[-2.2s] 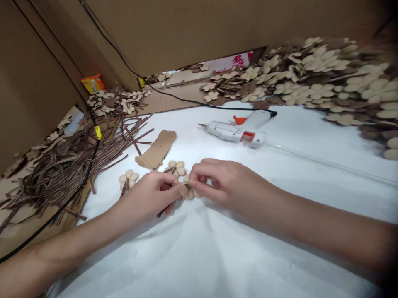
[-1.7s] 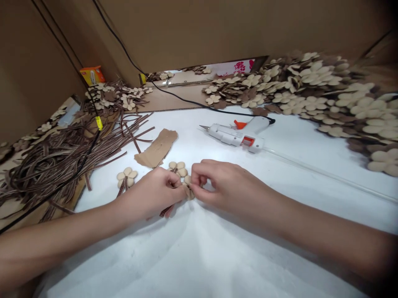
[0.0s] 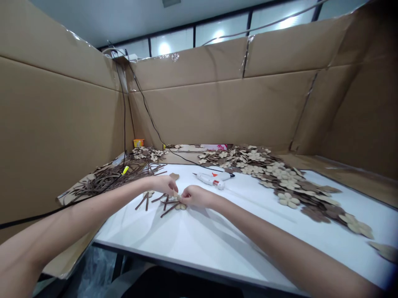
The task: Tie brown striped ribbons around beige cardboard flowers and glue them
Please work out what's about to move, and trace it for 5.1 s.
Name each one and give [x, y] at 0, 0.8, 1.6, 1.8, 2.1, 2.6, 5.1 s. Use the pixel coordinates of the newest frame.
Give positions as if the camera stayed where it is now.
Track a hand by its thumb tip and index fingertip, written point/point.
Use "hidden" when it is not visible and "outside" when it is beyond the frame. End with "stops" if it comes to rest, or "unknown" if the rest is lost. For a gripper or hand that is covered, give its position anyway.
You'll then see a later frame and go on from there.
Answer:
beige cardboard flower with brown striped ribbon: [179, 200] [182, 183] [182, 168] [182, 166] [182, 169] stops
white hot glue gun with red trigger: [213, 180] [213, 180] [221, 185] [225, 182] [224, 179] [215, 188] hidden
left hand: [180, 193]/[179, 192] [188, 182]/[188, 187] [184, 163]/[184, 171] [182, 163]/[185, 168] [181, 166]/[186, 169] [181, 168]/[184, 169] [183, 167]/[183, 172]
right hand: [180, 203]/[183, 203] [200, 173]/[202, 175] [223, 181]/[217, 180] [222, 182]/[219, 178] [215, 173]/[211, 174] [213, 177]/[208, 181] unknown

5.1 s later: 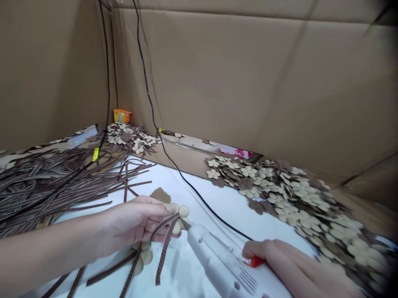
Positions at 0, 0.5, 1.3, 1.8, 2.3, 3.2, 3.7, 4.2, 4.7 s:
beige cardboard flower with brown striped ribbon: [178, 216] [177, 218] [174, 213] [177, 227] [170, 223] [177, 225] [179, 225] [181, 228] [181, 231]
white hot glue gun with red trigger: hidden hidden [234, 238] [229, 244] stops
left hand: [179, 207]/[177, 216] [178, 212]/[178, 220] [174, 204]/[175, 210] [187, 220]/[182, 228] [173, 232]/[175, 228] [183, 217]/[181, 232] [181, 218]/[184, 228] [178, 211]/[183, 225] [179, 220]/[188, 227]

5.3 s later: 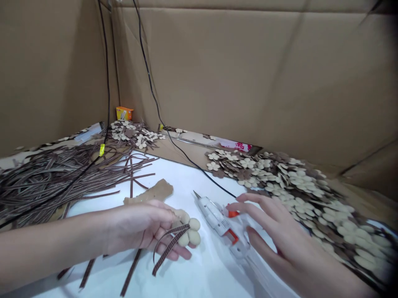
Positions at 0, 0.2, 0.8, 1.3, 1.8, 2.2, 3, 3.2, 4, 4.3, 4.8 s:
beige cardboard flower with brown striped ribbon: [188, 228] [187, 232] [188, 246] [191, 265] [190, 282] [195, 293] outside outside outside outside outside
left hand: [186, 222]/[196, 232] [189, 229]/[199, 232] [197, 245]/[202, 253] [203, 263]/[207, 279] [195, 282]/outside outside unknown
right hand: [251, 224]/[231, 211] [244, 245]/[223, 229] [251, 279]/[210, 251] [239, 277]/[200, 258] [228, 271]/[204, 265] [220, 275]/[203, 275] outside outside outside/[172, 289] outside/[185, 268] outside/[184, 280]

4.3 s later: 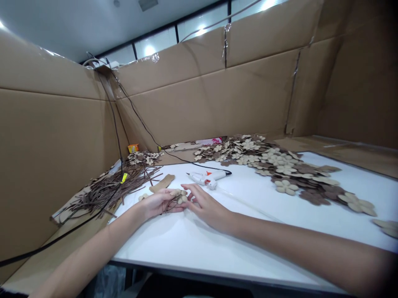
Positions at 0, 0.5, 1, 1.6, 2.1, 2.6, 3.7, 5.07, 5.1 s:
beige cardboard flower with brown striped ribbon: [181, 197] [186, 206] [185, 209] [185, 209] [188, 203] [188, 199] [189, 201] stops
left hand: [179, 195]/[183, 192] [186, 202]/[193, 199] [184, 206]/[192, 200] [181, 207]/[188, 206] [184, 200]/[191, 199] [185, 201]/[192, 197] [185, 202]/[193, 200] stops
right hand: [186, 201]/[181, 187] [184, 199]/[184, 196] [186, 206]/[182, 199] [188, 207]/[180, 202] [186, 196]/[184, 192] [190, 183]/[188, 186] [197, 192]/[199, 198] [205, 166]/[198, 179] [205, 166]/[199, 178]

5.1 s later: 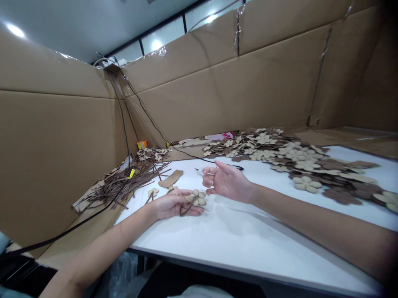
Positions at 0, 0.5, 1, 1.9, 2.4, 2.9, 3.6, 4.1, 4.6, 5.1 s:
beige cardboard flower with brown striped ribbon: [198, 198] [198, 196] [197, 196] [192, 196] [190, 195] [191, 200] stops
right hand: [214, 161]/[207, 173] [210, 166]/[215, 172] [206, 169]/[213, 177] unknown

